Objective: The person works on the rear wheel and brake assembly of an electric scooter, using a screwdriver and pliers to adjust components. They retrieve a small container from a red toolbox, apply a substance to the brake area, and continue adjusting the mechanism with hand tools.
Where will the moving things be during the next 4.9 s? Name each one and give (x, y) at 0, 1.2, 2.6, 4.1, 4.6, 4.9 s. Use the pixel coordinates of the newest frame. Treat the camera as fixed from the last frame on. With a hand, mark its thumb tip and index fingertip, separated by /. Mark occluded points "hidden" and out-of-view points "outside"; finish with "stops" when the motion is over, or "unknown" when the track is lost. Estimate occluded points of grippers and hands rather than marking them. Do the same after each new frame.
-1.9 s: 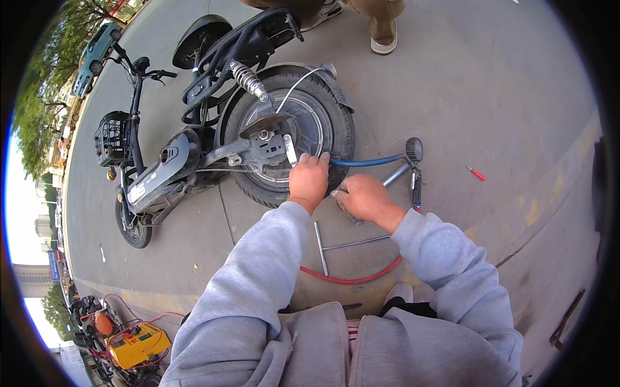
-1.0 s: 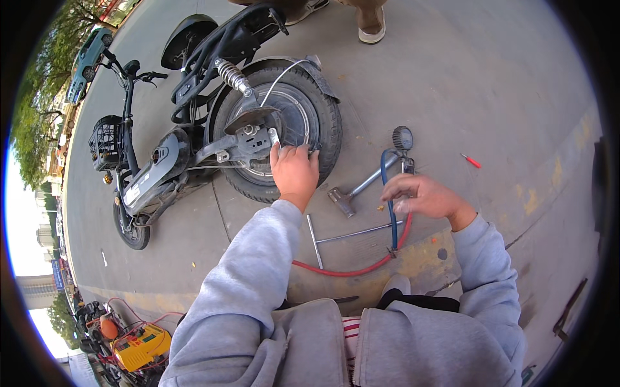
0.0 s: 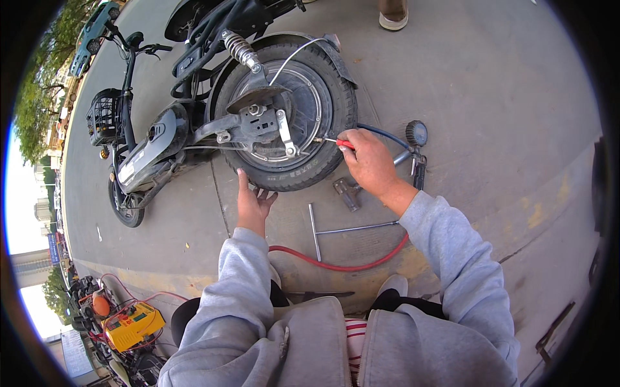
small red-handled screwdriver: (340, 143) (329, 145) (322, 140) (318, 142) stops
left hand: (240, 172)/(252, 180) (257, 153)/(231, 149) (318, 143)/(320, 136) (322, 145)/(324, 138) (319, 154)/(325, 123) (317, 149)/(318, 133)
right hand: (344, 146)/(343, 141) (342, 148)/(343, 141) (343, 154)/(340, 147) (329, 141)/(343, 145) (342, 155)/(351, 152) (343, 154)/(346, 150)

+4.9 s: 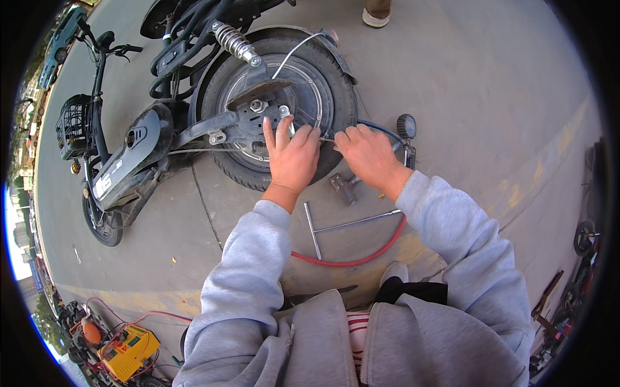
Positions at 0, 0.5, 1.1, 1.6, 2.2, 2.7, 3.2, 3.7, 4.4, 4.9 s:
small red-handled screwdriver: (330, 141) (327, 141) (416, 169) (456, 184) stops
tire inflator with gauge and blue hose: (405, 138) (405, 138) (406, 137) (406, 141) (398, 141) (396, 141) (394, 162) (393, 160) (392, 142) (392, 142)
left hand: (316, 146)/(318, 130) (315, 142)/(319, 135) (291, 171)/(273, 144) (249, 165)/(263, 157) (253, 164)/(266, 159) (260, 164)/(270, 158) (264, 162)/(274, 160) (262, 161)/(269, 160) stops
right hand: (344, 149)/(347, 146) (331, 146)/(345, 153) (408, 139)/(414, 142) (328, 145)/(335, 135) (323, 137)/(334, 134) (333, 130)/(332, 126) (335, 131)/(327, 124) (336, 137)/(325, 130) (333, 135)/(332, 129) (335, 134)/(334, 130)

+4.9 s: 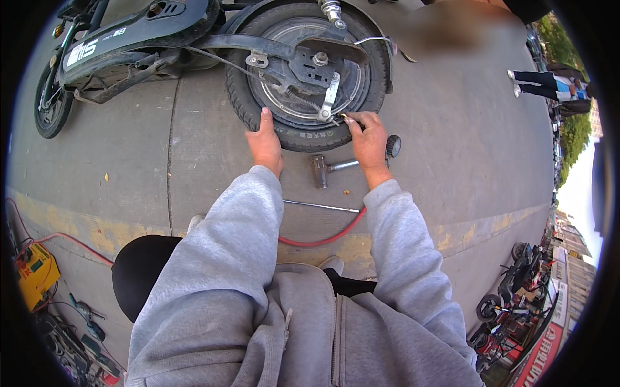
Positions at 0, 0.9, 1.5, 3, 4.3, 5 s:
tire inflator with gauge and blue hose: (391, 152) (391, 151) (394, 153) (386, 160) (383, 165) (381, 168)

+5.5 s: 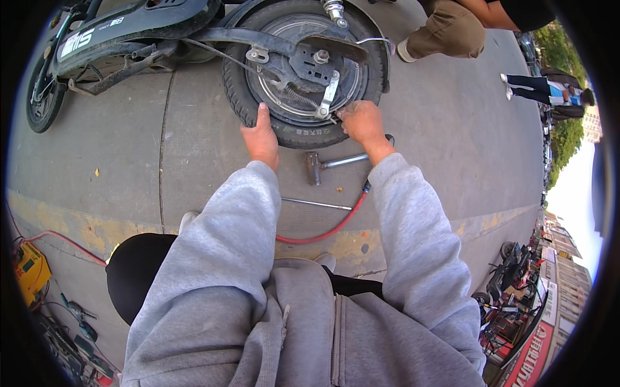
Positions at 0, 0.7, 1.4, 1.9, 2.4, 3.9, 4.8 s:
tire inflator with gauge and blue hose: (389, 143) (388, 143) (388, 143) (392, 142) (377, 167) (378, 165) (385, 147)

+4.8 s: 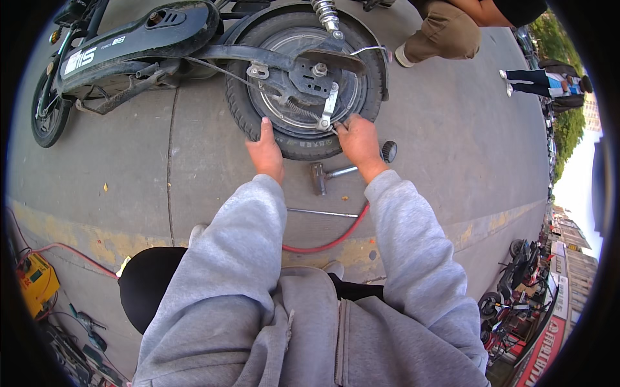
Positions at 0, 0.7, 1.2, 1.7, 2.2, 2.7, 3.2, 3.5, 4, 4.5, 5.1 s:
tire inflator with gauge and blue hose: (387, 154) (392, 150) (393, 150) (381, 173) (382, 175) (394, 149) (394, 147) (396, 148) (393, 151) (390, 157) (393, 153)
right hand: (337, 126)/(347, 127) (346, 134)/(340, 122) (349, 130)/(341, 123) (349, 130)/(342, 121) (344, 132)/(346, 124) (346, 128)/(342, 122) (348, 126)/(341, 121) (351, 126)/(342, 122) (341, 131)/(343, 125) (332, 134)/(342, 128) (347, 128)/(343, 123)

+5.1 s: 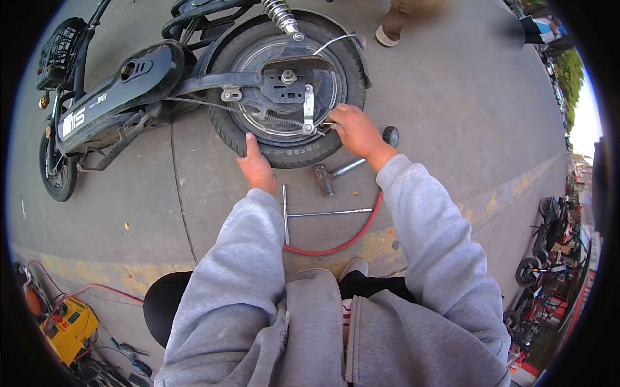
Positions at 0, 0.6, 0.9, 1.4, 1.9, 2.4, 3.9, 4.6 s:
right hand: (337, 125)/(332, 120) (339, 126)/(334, 122) (333, 128)/(333, 124) (333, 127)/(332, 122) (339, 142)/(330, 121) (340, 143)/(333, 120) (340, 144)/(335, 123) (334, 135)/(332, 124)

